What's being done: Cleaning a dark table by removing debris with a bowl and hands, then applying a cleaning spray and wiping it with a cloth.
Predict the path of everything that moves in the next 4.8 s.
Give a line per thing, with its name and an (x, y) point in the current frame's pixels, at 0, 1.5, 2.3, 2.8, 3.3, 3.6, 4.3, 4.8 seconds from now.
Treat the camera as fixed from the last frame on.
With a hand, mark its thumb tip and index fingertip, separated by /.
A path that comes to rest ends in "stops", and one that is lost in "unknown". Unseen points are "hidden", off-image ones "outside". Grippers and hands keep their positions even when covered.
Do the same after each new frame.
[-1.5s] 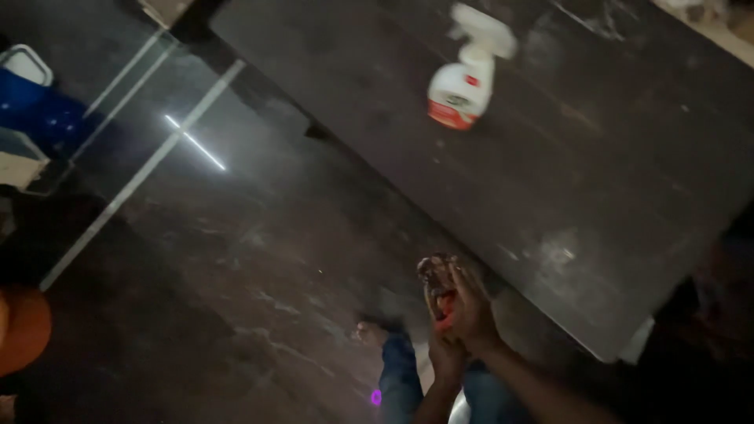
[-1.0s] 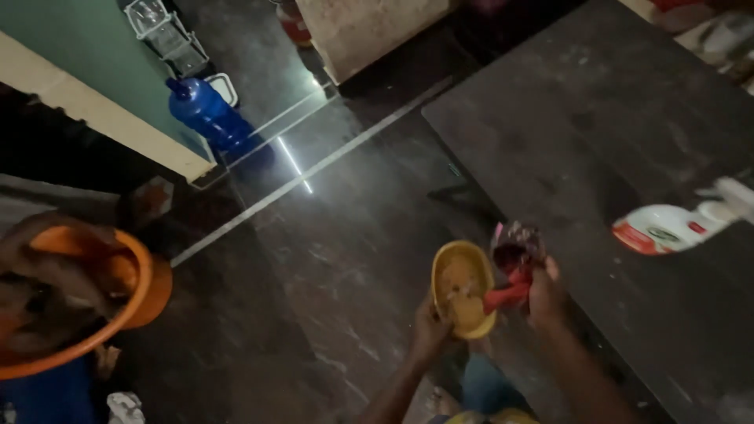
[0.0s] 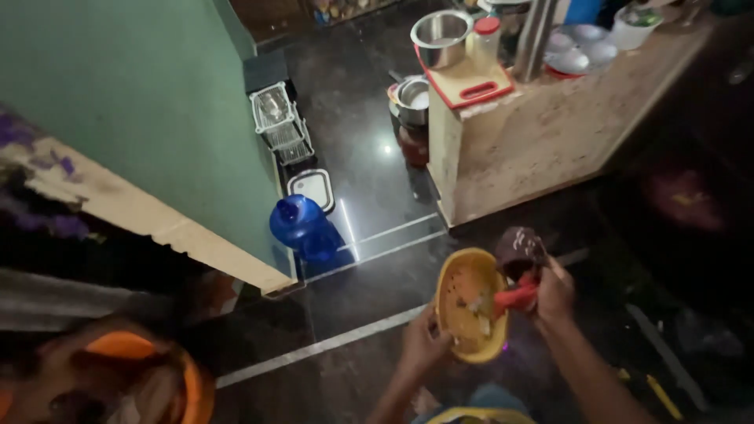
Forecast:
yellow oval plastic bowl: (471, 305) outside outside outside outside outside outside outside
red and maroon patterned cloth: (520, 270) outside outside outside outside outside outside outside
left hand: (452, 329)/(444, 297) outside outside outside outside outside stops
right hand: (538, 264)/(530, 250) outside outside outside outside outside outside outside

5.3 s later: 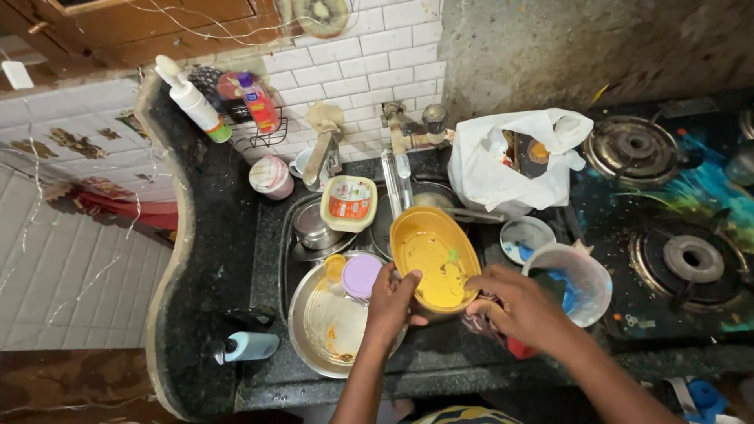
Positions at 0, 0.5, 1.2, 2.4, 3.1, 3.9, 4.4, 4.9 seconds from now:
yellow oval plastic bowl: (434, 260) (422, 268) (438, 281) (415, 265) (347, 330) (326, 329) (326, 329) hidden
red and maroon patterned cloth: (501, 332) (488, 341) hidden hidden (296, 299) outside outside outside
left hand: (417, 272)/(409, 264) (403, 276)/(394, 269) (404, 289)/(412, 265) (381, 282)/(373, 264) (285, 321)/(276, 293) outside outside outside
right hand: (475, 308)/(469, 285) (453, 308)/(448, 284) (485, 267)/(466, 265) (448, 339)/(446, 307) (379, 373)/(377, 346) outside/(494, 410) outside outside

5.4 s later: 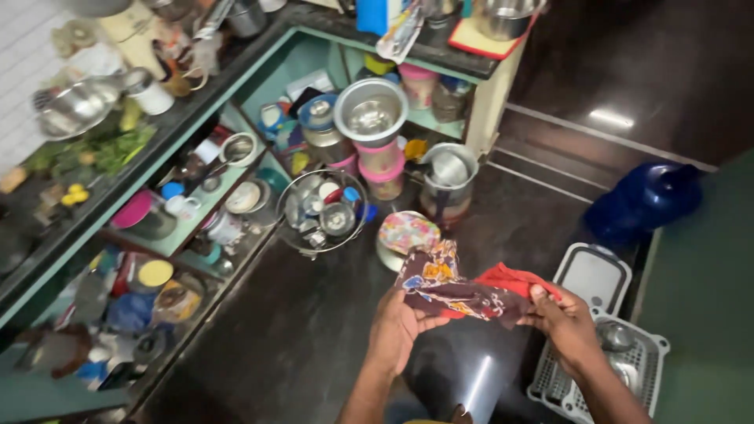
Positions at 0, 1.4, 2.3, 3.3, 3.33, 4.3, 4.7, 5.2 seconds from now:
red and maroon patterned cloth: (465, 291) outside outside outside outside outside outside outside
left hand: (399, 288)/(424, 272) outside outside outside outside outside outside outside
right hand: (536, 290)/(519, 286) (637, 0)/outside outside outside outside outside outside outside

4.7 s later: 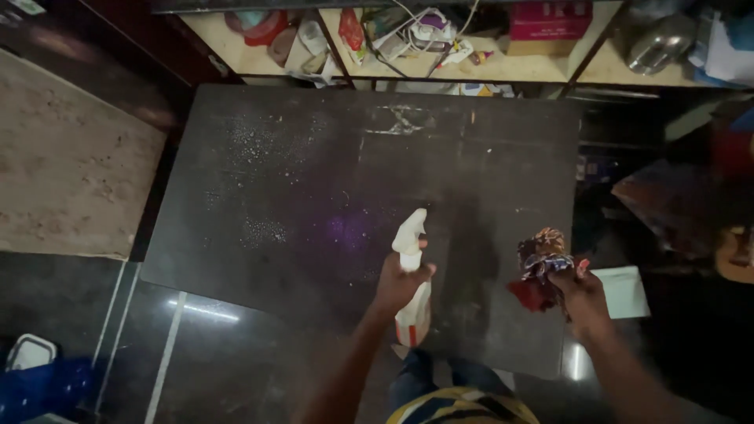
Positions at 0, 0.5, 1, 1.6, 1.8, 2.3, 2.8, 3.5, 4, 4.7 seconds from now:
red and maroon patterned cloth: (543, 270) (558, 287) (559, 284) (561, 300) (552, 300) (506, 298) (539, 307) (554, 309) (541, 307) (551, 316)
white spray bottle with red label: (411, 283) (432, 295) (424, 304) (436, 291) (436, 287) (435, 281) (420, 263) (385, 247) (359, 249) (391, 243)
left hand: (431, 267)/(425, 245) (459, 269)/(444, 244) (459, 281)/(450, 262) (469, 259)/(457, 251) (465, 255)/(456, 240) (464, 244)/(452, 230) (451, 224)/(436, 215) (403, 204)/(387, 197) (376, 209)/(359, 202) (420, 211)/(402, 196)
right hand: (554, 271)/(553, 281) (572, 292)/(571, 292) (573, 289)/(577, 293) (586, 291)/(573, 291) (583, 284)/(568, 297) (516, 284)/(510, 275) (553, 294)/(544, 290) (567, 296)/(558, 289) (555, 291)/(549, 284) (566, 303)/(559, 296)

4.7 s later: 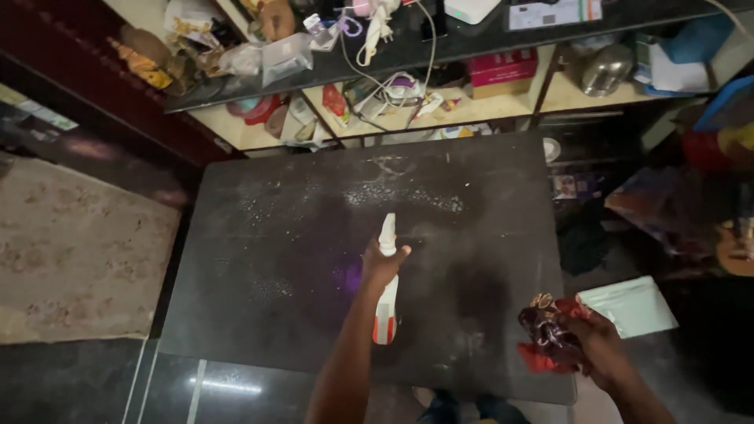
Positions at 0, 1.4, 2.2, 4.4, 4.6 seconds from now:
red and maroon patterned cloth: (553, 334) (571, 341) (550, 336) (519, 205) (483, 277)
white spray bottle with red label: (386, 283) (432, 313) (392, 361) hidden hidden
left hand: (409, 248)/(391, 237) (462, 298)/(442, 271) (414, 338)/(391, 317) unknown
right hand: (563, 319)/(557, 313) (584, 326)/(578, 323) (563, 321)/(556, 314) (534, 187)/(527, 171) (505, 237)/(501, 232)

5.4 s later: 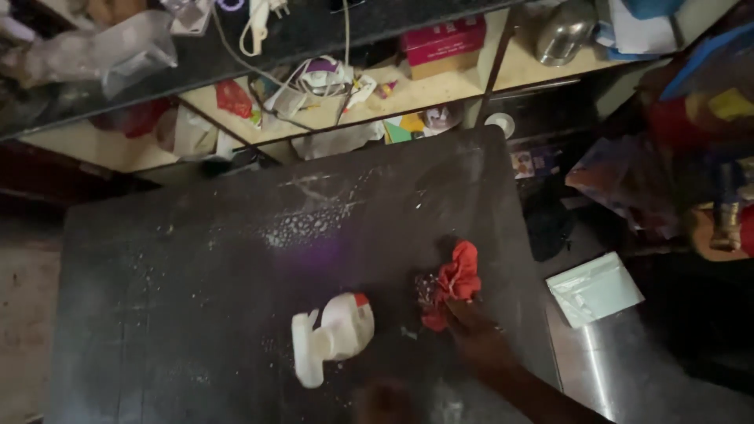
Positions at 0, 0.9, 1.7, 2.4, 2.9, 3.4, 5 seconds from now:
red and maroon patterned cloth: (450, 286) (506, 332) (472, 161) (475, 412) (418, 265) outside outside
left hand: (412, 384)/(395, 358) (502, 302)/(503, 281) (469, 191)/(464, 168) (468, 419)/(467, 398) (424, 308)/(417, 281) unknown
right hand: (459, 329)/(447, 304) (529, 351)/(516, 336) (486, 194)/(471, 172) outside/(477, 415) (427, 294)/(415, 279) outside outside

